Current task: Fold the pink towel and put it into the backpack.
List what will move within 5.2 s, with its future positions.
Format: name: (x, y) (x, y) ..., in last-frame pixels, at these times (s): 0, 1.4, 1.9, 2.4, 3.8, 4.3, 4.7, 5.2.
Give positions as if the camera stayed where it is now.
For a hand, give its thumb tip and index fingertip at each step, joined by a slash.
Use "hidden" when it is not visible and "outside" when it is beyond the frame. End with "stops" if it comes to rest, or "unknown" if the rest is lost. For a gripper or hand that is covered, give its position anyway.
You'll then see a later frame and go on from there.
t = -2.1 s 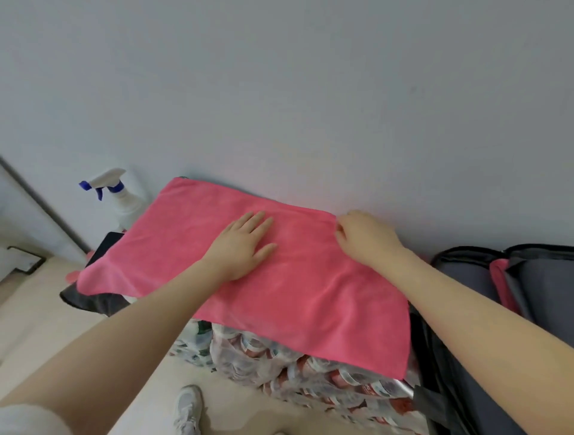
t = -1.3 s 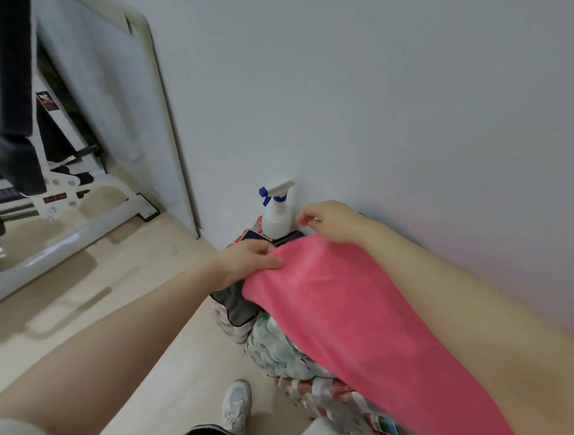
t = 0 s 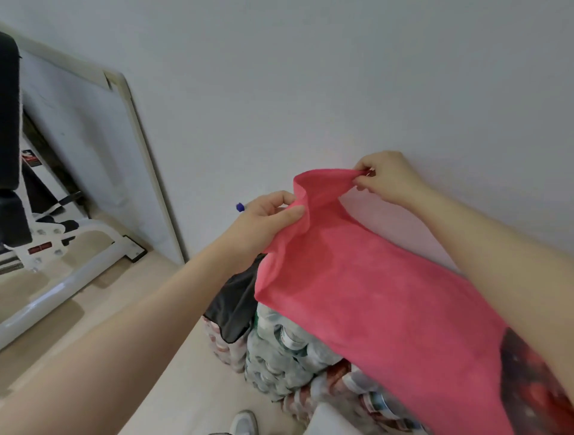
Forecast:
pink towel: (386, 314) (413, 346) (411, 342) (427, 333) (423, 378) (402, 328) (393, 326) (412, 327)
left hand: (303, 208)/(306, 214) (417, 260)/(431, 257) (405, 253)/(396, 247) (395, 239)/(380, 234) (366, 265)/(365, 261) (363, 215)/(363, 206) (392, 286)/(391, 250) (354, 374)/(369, 329)
right hand: (359, 179)/(351, 178) (489, 299)/(490, 285) (491, 305)/(489, 295) (543, 286)/(557, 280) outside (506, 280)/(502, 277) (421, 295)/(435, 274) (403, 376)/(427, 334)

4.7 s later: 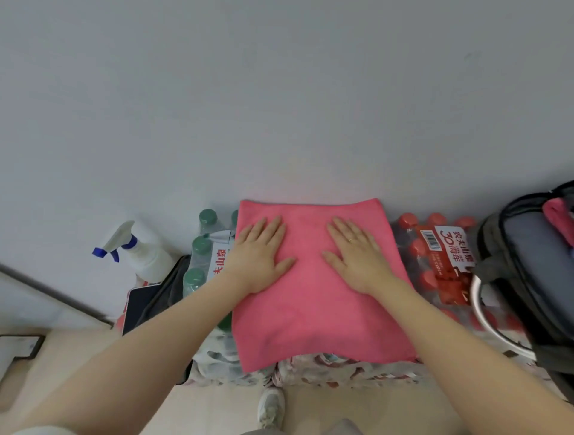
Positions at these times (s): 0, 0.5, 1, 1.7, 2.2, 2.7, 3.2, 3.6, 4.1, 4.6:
pink towel: (314, 287) (324, 285) (327, 289) (335, 305) (349, 334) (338, 289) (323, 268) (321, 269) (329, 270) (340, 260)
left hand: (293, 257)/(283, 218) (295, 358)/(292, 308) (253, 367)/(220, 343) (247, 354)/(238, 367) (257, 417)/(253, 388) (251, 261)/(261, 269) (245, 223)/(246, 237) (312, 267)/(312, 232) (311, 254)/(289, 222) (398, 291)/(382, 239)
right hand: (323, 248)/(329, 220) (332, 336)/(337, 286) (420, 353)/(407, 341) (439, 353)/(437, 343) (476, 374)/(477, 367) (419, 258)/(421, 264) (389, 233)/(392, 234) (318, 257)/(314, 224) (372, 262)/(406, 223) (416, 240)/(410, 231)

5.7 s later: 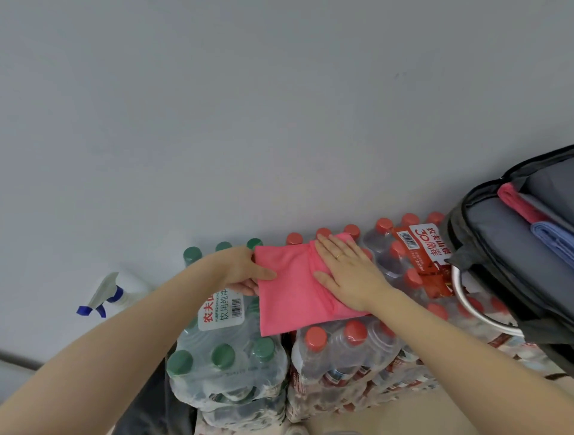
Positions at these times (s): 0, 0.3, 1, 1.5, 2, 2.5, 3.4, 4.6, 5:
pink towel: (305, 285) (320, 285) (346, 276) (337, 271) (365, 250) (401, 270) (564, 287) outside outside
dark gray backpack: (527, 251) (527, 251) (527, 251) (527, 251) (527, 251) (527, 251) outside outside outside
left hand: (279, 274)/(274, 273) (320, 237)/(320, 244) (370, 308)/(350, 233) (331, 293)/(339, 241) (366, 247)/(369, 230) (437, 224)/(442, 216) outside outside outside
right hand: (312, 273)/(314, 237) (317, 264)/(313, 237) (349, 282)/(358, 236) (351, 292)/(347, 252) (358, 286)/(367, 224) (430, 223)/(421, 206) outside outside outside

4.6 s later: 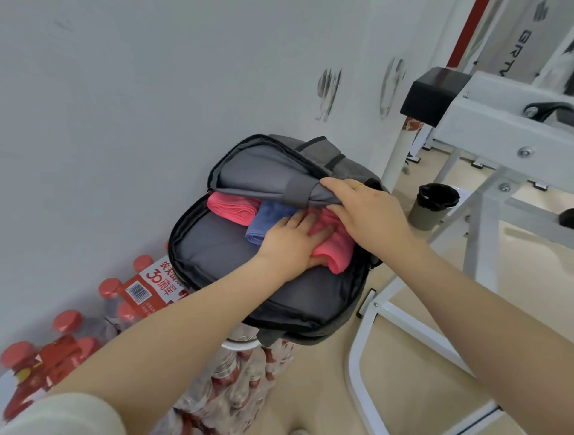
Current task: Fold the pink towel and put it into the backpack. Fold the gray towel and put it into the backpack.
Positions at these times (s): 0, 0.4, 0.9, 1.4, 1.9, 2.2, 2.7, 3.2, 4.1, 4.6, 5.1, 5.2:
pink towel: (335, 244) (312, 251) stops
dark gray backpack: (283, 229) (283, 232) (283, 237) (299, 237) stops
left hand: (330, 255)/(330, 226) (288, 278)/(283, 253) (212, 284)/(213, 269) outside unknown
right hand: (328, 200)/(321, 170) (315, 225)/(313, 194) (285, 264)/(302, 236) outside unknown

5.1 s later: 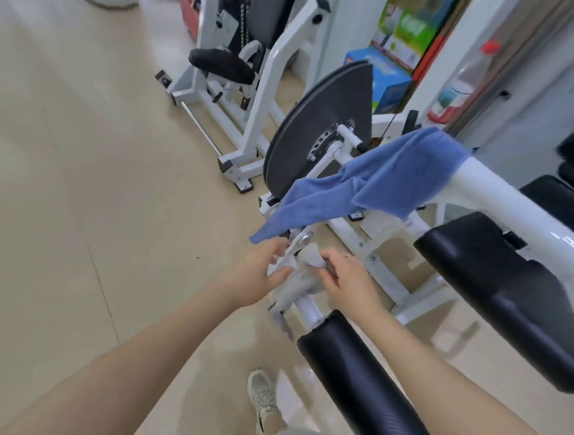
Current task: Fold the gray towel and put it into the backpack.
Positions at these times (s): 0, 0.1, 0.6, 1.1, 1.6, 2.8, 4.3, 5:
gray towel: (297, 285) (302, 311) outside outside hidden outside outside outside
left hand: (290, 264)/(292, 240) (316, 292)/(318, 255) outside unknown
right hand: (316, 264)/(315, 261) (330, 291)/(324, 280) outside outside unknown

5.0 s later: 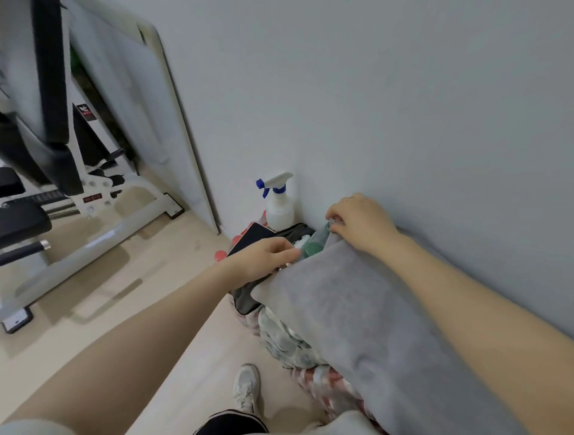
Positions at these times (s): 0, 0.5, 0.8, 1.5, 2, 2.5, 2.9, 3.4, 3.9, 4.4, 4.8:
gray towel: (386, 341) (353, 303) (390, 327) (406, 327) (459, 367) (443, 357) (469, 403) (389, 338) (347, 299) (348, 276) (354, 307)
left hand: (302, 250)/(299, 259) (292, 206)/(281, 216) (282, 222)/(283, 210) outside outside outside (485, 353)/(508, 363) (291, 248)/(281, 265) (276, 222)/(266, 219) (251, 183)/(243, 184) (249, 188)/(248, 190)
right hand: (332, 217)/(325, 212) (372, 145)/(356, 139) (345, 213)/(334, 186) outside outside outside (511, 316)/(502, 312) (330, 216)/(317, 220) (292, 215)/(273, 213) (350, 149)/(348, 149) (349, 128)/(358, 128)

